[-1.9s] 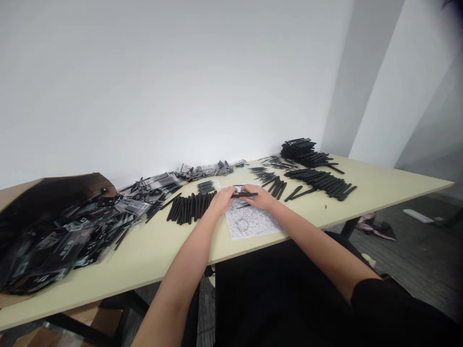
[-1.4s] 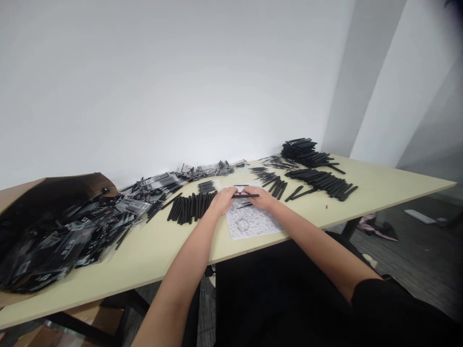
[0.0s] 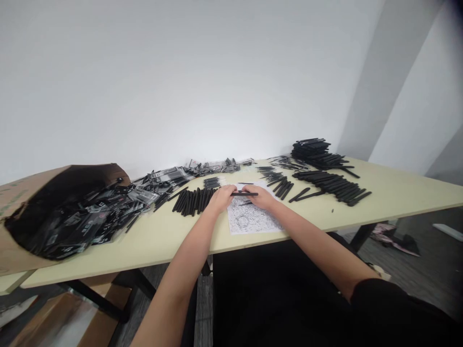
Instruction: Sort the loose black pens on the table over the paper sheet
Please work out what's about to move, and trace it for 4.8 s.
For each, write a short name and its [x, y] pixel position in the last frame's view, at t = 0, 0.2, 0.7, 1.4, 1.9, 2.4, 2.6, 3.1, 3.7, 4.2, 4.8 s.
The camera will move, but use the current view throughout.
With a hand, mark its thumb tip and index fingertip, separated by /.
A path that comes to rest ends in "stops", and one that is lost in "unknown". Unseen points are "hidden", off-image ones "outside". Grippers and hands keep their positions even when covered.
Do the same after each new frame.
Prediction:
black pen: [245, 194] [244, 195] [245, 195] [246, 192] [250, 189] [251, 185] [252, 186] [252, 191] [252, 192] [252, 192] [244, 190]
black pen: hidden hidden hidden hidden hidden hidden hidden [231, 206] [229, 208] [228, 209] [222, 211]
left hand: [231, 194]/[237, 193] [231, 194]/[237, 194] [233, 194]/[237, 194] [232, 194]/[236, 193] [236, 194]/[238, 193] [229, 186]/[225, 190] [228, 190]/[225, 191] [222, 193]/[226, 192] [223, 196]/[230, 193] stops
right hand: [243, 192]/[243, 196] [242, 193]/[243, 197] [243, 193]/[243, 196] [242, 196]/[238, 186] [244, 192]/[237, 185] [249, 188]/[241, 181] [247, 187]/[242, 184] [246, 191]/[243, 190] [246, 191]/[243, 191] [246, 192]/[243, 192] [249, 188]/[241, 183]

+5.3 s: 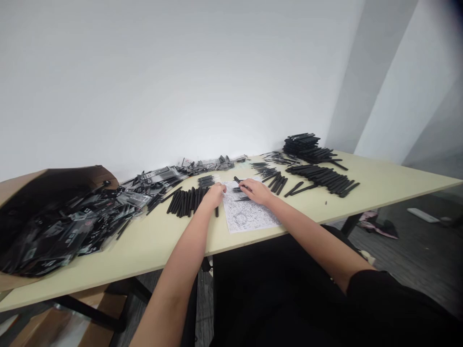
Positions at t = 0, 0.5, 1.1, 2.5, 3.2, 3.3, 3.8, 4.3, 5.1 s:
left hand: [221, 195]/[226, 194] [220, 193]/[226, 194] [222, 194]/[228, 195] [231, 195]/[232, 185] [235, 191]/[233, 190] [236, 190]/[233, 191] [236, 188]/[233, 192] [235, 188]/[234, 188] [234, 187]/[234, 187]

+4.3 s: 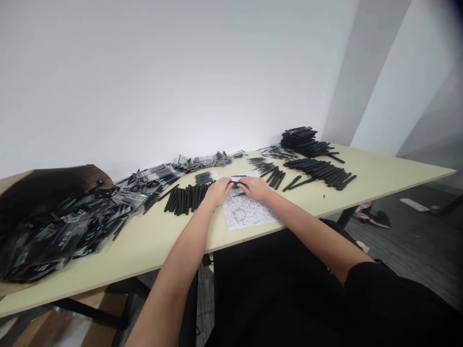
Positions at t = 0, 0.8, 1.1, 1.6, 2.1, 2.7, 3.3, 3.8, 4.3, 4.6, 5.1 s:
left hand: [232, 184]/[232, 184] [232, 183]/[232, 183] [232, 183]/[233, 181] [233, 184]/[234, 180] [233, 184]/[234, 185] [231, 184]/[233, 180] [223, 181]/[224, 182] [222, 181]/[224, 183] [223, 181]/[225, 184] [225, 181]/[227, 185] [228, 181]/[229, 184]

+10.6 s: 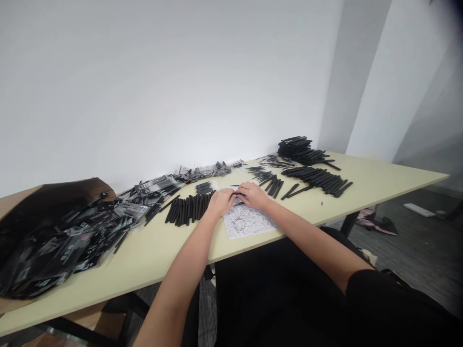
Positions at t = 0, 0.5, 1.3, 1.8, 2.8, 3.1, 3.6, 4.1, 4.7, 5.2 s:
right hand: [238, 196]/[235, 195] [237, 196]/[234, 193] [238, 196]/[235, 193] [239, 195]/[236, 195] [238, 196]/[234, 195] [238, 195]/[235, 197] [240, 194]/[238, 197] [245, 191]/[241, 194] [239, 192]/[236, 192] [240, 190]/[243, 188]

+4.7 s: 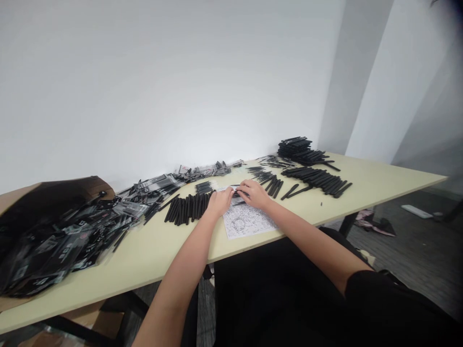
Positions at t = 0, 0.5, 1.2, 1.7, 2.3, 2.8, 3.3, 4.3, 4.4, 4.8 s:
black pen: [236, 190] [228, 191] [221, 192] [219, 192] [224, 194] [232, 197] [239, 201] [236, 195] stops
left hand: [233, 193]/[231, 193] [228, 190]/[228, 193] [229, 189]/[219, 196] [227, 188]/[218, 196] [232, 191]/[222, 197] [235, 200]/[232, 201] [240, 206]/[240, 205] [229, 198]/[233, 197] stops
right hand: [239, 192]/[236, 192] [240, 189]/[243, 188] [241, 187]/[244, 186] [245, 185]/[248, 183] [245, 186]/[244, 187] [244, 190]/[244, 191] [244, 191]/[244, 192] [240, 194]/[240, 195] stops

